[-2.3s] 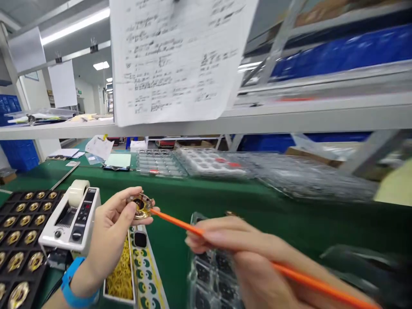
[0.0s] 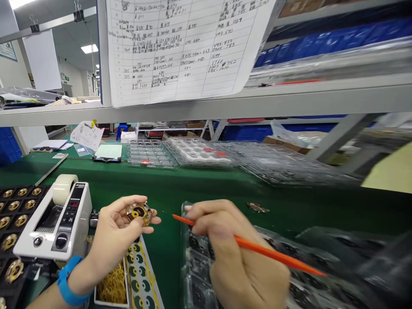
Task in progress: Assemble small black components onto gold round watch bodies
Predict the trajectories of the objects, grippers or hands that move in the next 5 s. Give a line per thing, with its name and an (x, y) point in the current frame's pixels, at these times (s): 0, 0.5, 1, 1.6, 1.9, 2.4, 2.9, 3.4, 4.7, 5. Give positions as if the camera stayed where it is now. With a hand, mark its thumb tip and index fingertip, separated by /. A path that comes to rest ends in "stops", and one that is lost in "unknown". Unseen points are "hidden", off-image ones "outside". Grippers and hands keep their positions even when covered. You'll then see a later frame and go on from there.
orange plastic spudger: (248, 245) (180, 263) (176, 235) (134, 234) (252, 233) (217, 246) (190, 223) (184, 224) (180, 218) (176, 217)
gold round watch body: (138, 215) (134, 220) (147, 223) (114, 193) (114, 191) (134, 203) (140, 211) (136, 203) (150, 212) (148, 213)
small black component: hidden hidden hidden hidden hidden hidden (177, 224) (150, 210) (149, 214) (143, 209)
left hand: (155, 218)/(149, 200) (145, 217)/(150, 215) (150, 230)/(163, 207) (118, 203)/(119, 178) (118, 198)/(120, 178) (137, 204)/(138, 190) (157, 227)/(158, 216) (146, 209)/(147, 207) (157, 219)/(157, 203) (154, 211)/(149, 204)
right hand: (214, 221)/(191, 238) (155, 225)/(148, 232) (159, 215)/(154, 224) (136, 232)/(134, 238) (204, 224)/(197, 226) (203, 246)/(199, 245) (182, 218)/(183, 233) (158, 204)/(155, 219) (157, 212)/(154, 218) (154, 212)/(156, 212)

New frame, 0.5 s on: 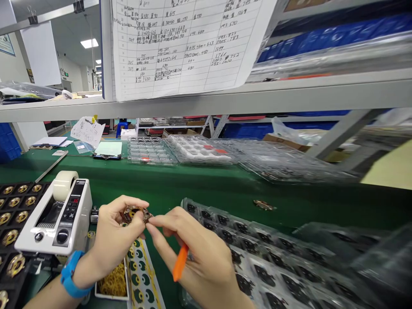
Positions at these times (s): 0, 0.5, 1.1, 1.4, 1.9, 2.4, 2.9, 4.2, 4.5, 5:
orange plastic spudger: (182, 257) (177, 230) (134, 230) (252, 228) (216, 241) (190, 218) (186, 219) (181, 214) (177, 212) (175, 207)
gold round watch body: (135, 215) (147, 219) (115, 189) (115, 187) (135, 199) (141, 206) (138, 199) (151, 207) (149, 209) (149, 211)
small black component: hidden hidden hidden hidden hidden (178, 220) (152, 206) (150, 210) (144, 205) (146, 207)
left hand: (146, 212)/(151, 211) (151, 226)/(164, 203) (119, 199)/(120, 174) (119, 194)/(121, 174) (138, 200)/(139, 186) (158, 222)/(159, 211) (148, 205)/(148, 202) (158, 215)/(158, 198) (155, 206)/(150, 199) (156, 208)/(153, 205)
right hand: (156, 220)/(150, 227) (160, 211)/(155, 219) (136, 227)/(134, 234) (204, 219)/(197, 222) (202, 241)/(197, 240) (183, 213)/(183, 228) (159, 200)/(156, 215) (158, 207)/(155, 213) (155, 207)/(157, 208) (156, 205)/(166, 220)

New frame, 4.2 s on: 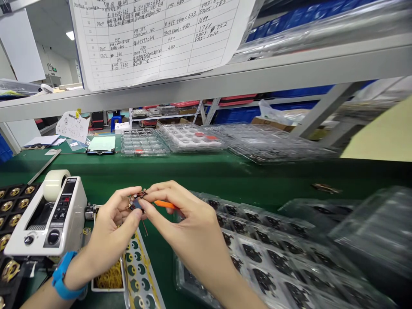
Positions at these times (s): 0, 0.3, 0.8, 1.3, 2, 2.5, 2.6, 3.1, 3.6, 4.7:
orange plastic spudger: (165, 204) (162, 203) (160, 198) (186, 258) (174, 245) (173, 243) (174, 243) (171, 240) (173, 235) (175, 227)
gold round watch body: (137, 201) (135, 202) (135, 205) (125, 201) (132, 208) (131, 214) (131, 214) (129, 213) (125, 216) (123, 212)
left hand: (143, 207)/(144, 191) (140, 199)/(137, 193) (142, 200)/(140, 198) (132, 200)/(121, 200) (138, 207)/(132, 207) (136, 213)/(140, 203) (137, 214)/(141, 203) (138, 212)/(140, 202) (141, 212)/(130, 211) (112, 210)/(129, 210)
right hand: (144, 200)/(141, 206) (141, 200)/(143, 201) (143, 197)/(152, 212) (140, 228)/(132, 228) (141, 209)/(136, 208) (141, 210)/(135, 211) (141, 210)/(135, 211) (143, 205)/(136, 209) (141, 209)/(138, 221) (131, 221)/(132, 233)

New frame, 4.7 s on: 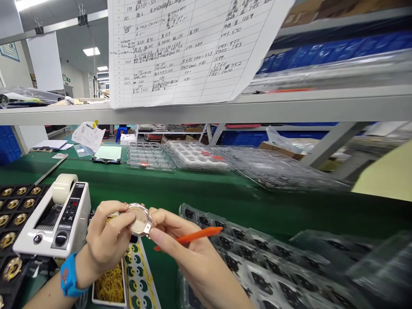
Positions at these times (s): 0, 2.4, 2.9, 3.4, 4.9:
orange plastic spudger: (190, 238) hidden hidden (199, 241) (194, 218)
gold round watch body: (138, 219) hidden hidden (145, 218) (161, 218)
left hand: (125, 216)/(144, 218) (36, 277)/(47, 283) (34, 282)/(44, 289) (40, 303)/outside (148, 221)/(140, 237)

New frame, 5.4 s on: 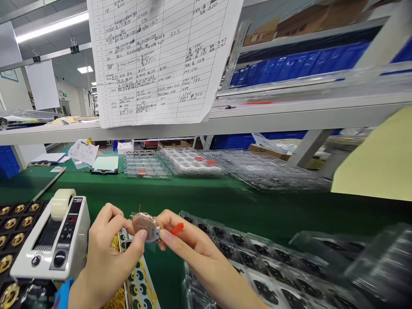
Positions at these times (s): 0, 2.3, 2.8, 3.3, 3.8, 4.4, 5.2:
orange plastic spudger: (176, 229) (233, 225) (229, 273) (172, 271) (182, 266) (156, 271) (174, 261)
gold round watch body: hidden hidden (128, 219) (122, 211) (133, 219) (132, 219) (131, 227)
right hand: (160, 226)/(155, 243) (199, 202)/(186, 221) (169, 244)/(161, 257) (156, 253)/(136, 254) (159, 243)/(143, 237) (150, 254)/(129, 241) (156, 234)/(149, 244)

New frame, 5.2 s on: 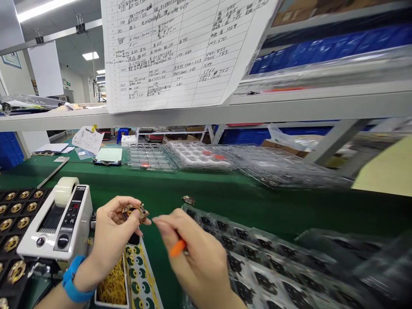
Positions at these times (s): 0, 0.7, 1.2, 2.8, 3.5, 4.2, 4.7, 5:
orange plastic spudger: (178, 247) (186, 221) (178, 226) hidden (181, 212) (180, 215) (171, 220) (168, 221)
gold round watch body: (135, 214) (143, 213) (147, 220) (126, 204) (139, 207) (145, 209) (142, 210) (140, 211)
left hand: (144, 211)/(141, 206) (144, 222)/(150, 197) (147, 228)/(158, 203) (133, 211)/(131, 188) (142, 218)/(143, 192) (144, 219)/(149, 195) (144, 215)/(148, 199) (142, 210)/(145, 198)
right hand: (161, 221)/(152, 230) (154, 216)/(158, 231) (155, 212)/(150, 220) unknown

